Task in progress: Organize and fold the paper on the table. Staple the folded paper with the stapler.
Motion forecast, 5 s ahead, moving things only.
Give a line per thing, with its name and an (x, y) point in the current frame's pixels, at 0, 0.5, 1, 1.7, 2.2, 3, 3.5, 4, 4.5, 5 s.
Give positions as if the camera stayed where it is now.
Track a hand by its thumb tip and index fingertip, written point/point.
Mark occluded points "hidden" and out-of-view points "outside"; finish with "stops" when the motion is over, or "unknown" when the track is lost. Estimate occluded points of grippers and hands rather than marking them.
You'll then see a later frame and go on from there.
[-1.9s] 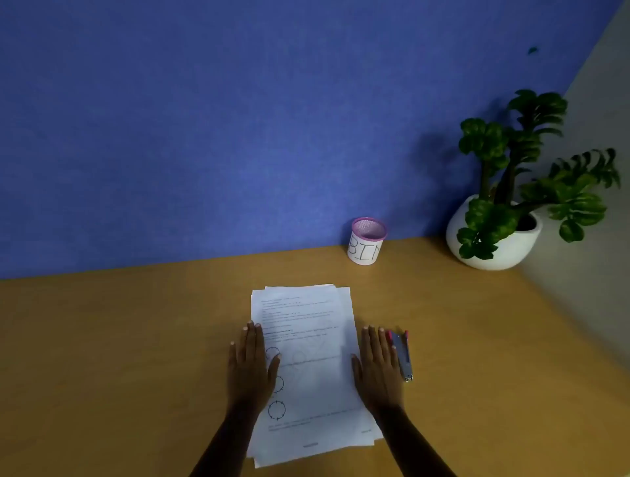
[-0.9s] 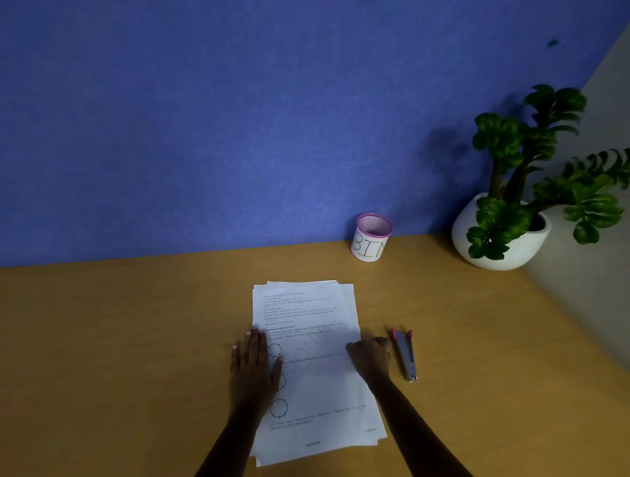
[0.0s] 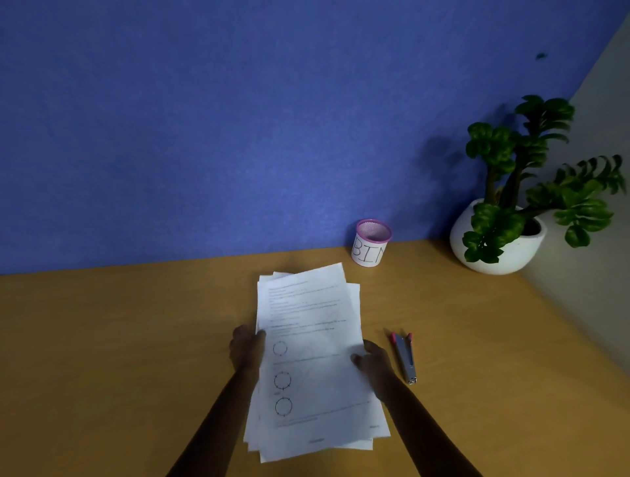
stack of printed white paper: (314, 360) (327, 346) (332, 316) (326, 322) (336, 315) (342, 329) (330, 284) (323, 301) (332, 294) (333, 276)
blue and pink stapler: (405, 357) (405, 357) (405, 357) (405, 357) (405, 357) (405, 357) (404, 353) (403, 351) (397, 332) (383, 280)
left hand: (262, 336)/(250, 338) (271, 285)/(278, 285) (276, 250)/(284, 244) (302, 238)/(312, 231) (312, 224)/(344, 224) (347, 225)/(349, 221) (292, 259)/(292, 272) (293, 257)/(295, 259) (303, 257)/(303, 254) (307, 235)/(307, 238)
right hand: (353, 354)/(358, 344) (364, 344)/(364, 337) (378, 323)/(377, 307) (314, 259)/(322, 225) (333, 239)/(325, 229) (345, 245)/(331, 231) (350, 295)/(345, 277) (396, 366)/(414, 350) (402, 328)/(403, 339) (389, 260)/(375, 262)

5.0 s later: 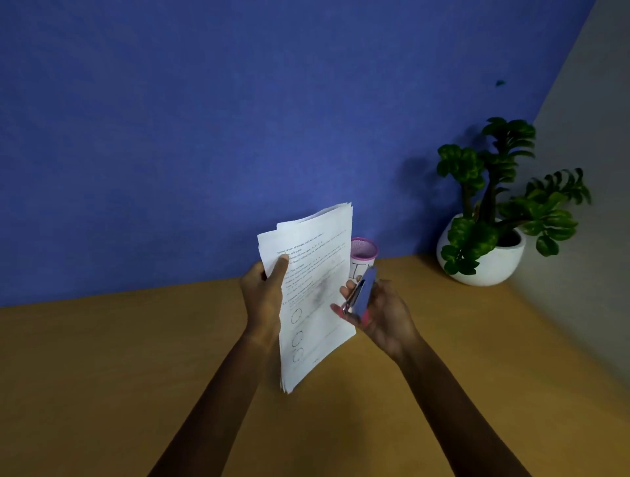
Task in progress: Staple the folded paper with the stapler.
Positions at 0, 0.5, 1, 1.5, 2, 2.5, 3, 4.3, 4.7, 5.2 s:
stack of printed white paper: (313, 293) (314, 296) (317, 319) (311, 313) (309, 320) (313, 318) (312, 322) (328, 332) (337, 328) (335, 327)
blue and pink stapler: (360, 295) (348, 292) (339, 287) (339, 290) (339, 293) (339, 289) (346, 296) (342, 298) (343, 290) (341, 289)
left hand: (288, 255)/(288, 259) (299, 251)/(303, 253) (308, 248)/(313, 247) (311, 251)/(310, 258) (317, 257)/(311, 262) (319, 252)/(310, 251) (320, 259)/(310, 248) (308, 268)/(310, 272) (312, 260)/(315, 259) (312, 265)/(314, 260)
right hand: (369, 276)/(354, 278) (336, 258)/(318, 270) (321, 252)/(309, 272) (321, 252)/(310, 272) (323, 255)/(315, 274) (325, 254)/(319, 269) (328, 256)/(328, 265) (319, 266)/(315, 285) (319, 261)/(317, 279) (316, 260)/(314, 279)

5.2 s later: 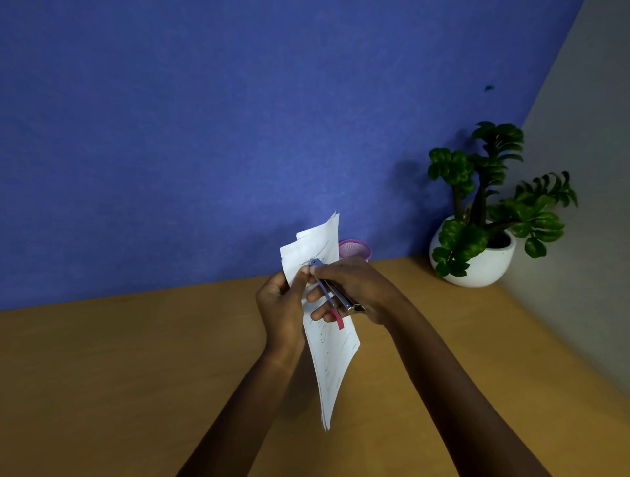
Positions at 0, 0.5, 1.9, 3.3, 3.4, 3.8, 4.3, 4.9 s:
stack of printed white paper: (326, 329) (320, 325) (325, 330) (314, 322) (314, 321) (312, 322) (312, 319) (301, 240)
left hand: (303, 268)/(305, 263) (301, 262)/(307, 262) (301, 250)/(311, 253) (297, 253)/(306, 255) (299, 251)/(309, 256) (296, 249)/(307, 258) (297, 249)/(306, 256) (299, 251)/(304, 248)
right hand: (307, 263)/(305, 282) (308, 260)/(302, 273) (310, 247)/(306, 264) (309, 250)/(297, 270) (311, 250)/(297, 266) (309, 250)/(293, 260) stops

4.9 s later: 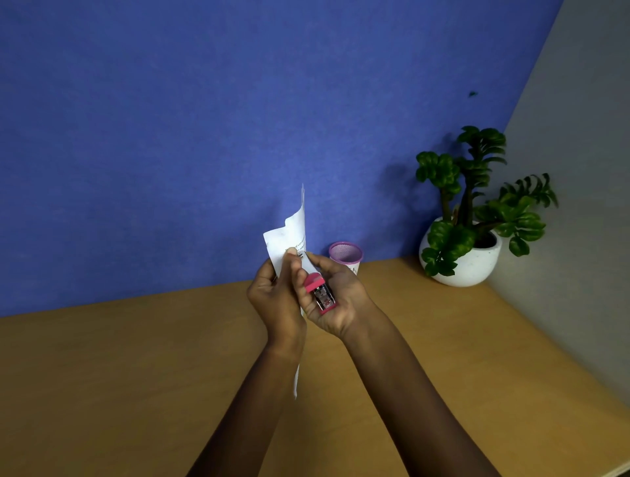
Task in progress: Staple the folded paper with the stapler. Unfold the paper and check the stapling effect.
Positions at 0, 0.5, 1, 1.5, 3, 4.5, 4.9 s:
stack of printed white paper: (293, 242) (291, 245) (299, 287) (290, 292) (293, 291) (311, 314) (295, 320)
blue and pink stapler: (317, 284) (314, 284) (329, 292) (367, 340) hidden (383, 382) (383, 382)
left hand: (291, 253)/(296, 249) (292, 257)/(297, 255) (283, 252)/(288, 247) (275, 255)/(278, 251) (268, 244)/(293, 242) (297, 246)/(302, 264) (298, 241)/(303, 258)
right hand: (299, 253)/(285, 258) (297, 255)/(281, 259) (318, 261)/(306, 266) (369, 341)/(366, 340) (295, 260)/(283, 234) (315, 249)/(320, 239) (305, 255)/(311, 244)

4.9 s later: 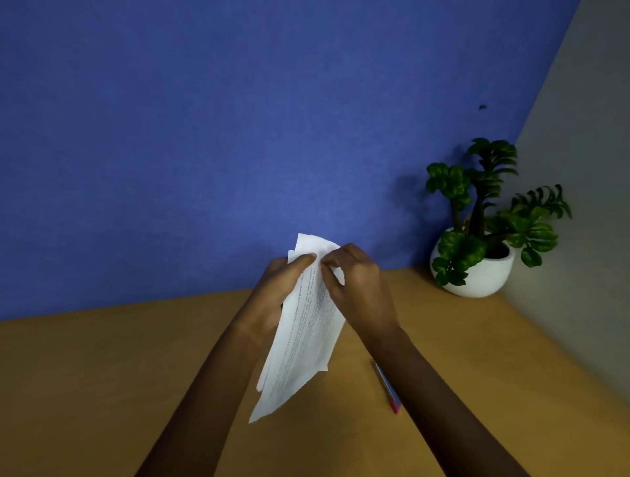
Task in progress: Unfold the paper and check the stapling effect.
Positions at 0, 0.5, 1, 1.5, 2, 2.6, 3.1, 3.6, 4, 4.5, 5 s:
stack of printed white paper: (307, 325) (311, 330) (318, 337) (323, 338) (317, 333) (307, 336) (328, 315) (335, 316) (338, 305) (348, 314) (348, 310)
left hand: (311, 248)/(315, 265) (315, 251)/(319, 265) (318, 253)/(328, 265) (324, 262)/(320, 271) (318, 257)/(316, 267) (333, 263)/(332, 276) (315, 250)/(304, 235) (320, 249)/(320, 250) (318, 248)/(316, 249) (321, 256)/(319, 258) (318, 254)/(315, 258)
right hand: (318, 262)/(323, 252) (314, 260)/(323, 246) (326, 255)/(333, 233) (333, 253)/(333, 255) (332, 266)/(333, 259) (326, 268)/(333, 241) (326, 261)/(326, 266) (333, 251)/(327, 257) (331, 251)/(323, 258) (325, 255)/(322, 263) (320, 254)/(322, 273)

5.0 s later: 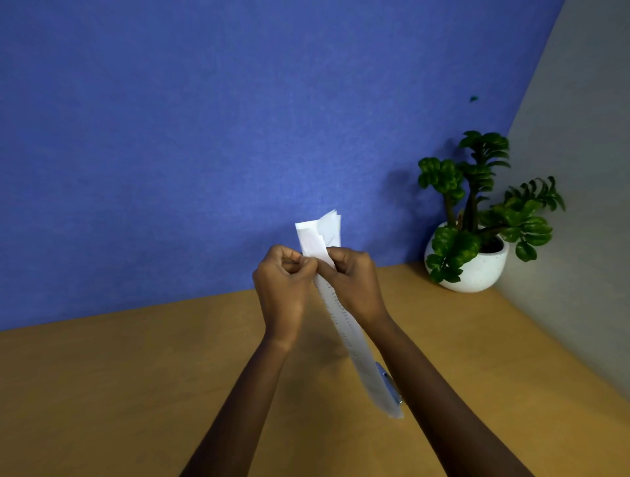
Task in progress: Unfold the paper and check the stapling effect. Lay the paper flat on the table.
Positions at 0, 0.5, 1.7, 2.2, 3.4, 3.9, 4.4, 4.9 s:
stack of printed white paper: (340, 315) (339, 317) (315, 318) (312, 365) (321, 387) stops
left hand: (308, 257)/(304, 261) (306, 253)/(300, 259) (300, 253)/(303, 252) (300, 294)/(301, 300) (312, 342)/(316, 346) (312, 337)/(318, 339) (306, 357)/(290, 321) (303, 388)/(289, 343)
right hand: (310, 257)/(313, 276) (310, 257)/(306, 264) (330, 252)/(323, 258) (342, 297)/(337, 295) (312, 339)/(307, 338) (315, 337)/(308, 337) (343, 302)/(339, 303) (364, 254)/(361, 260)

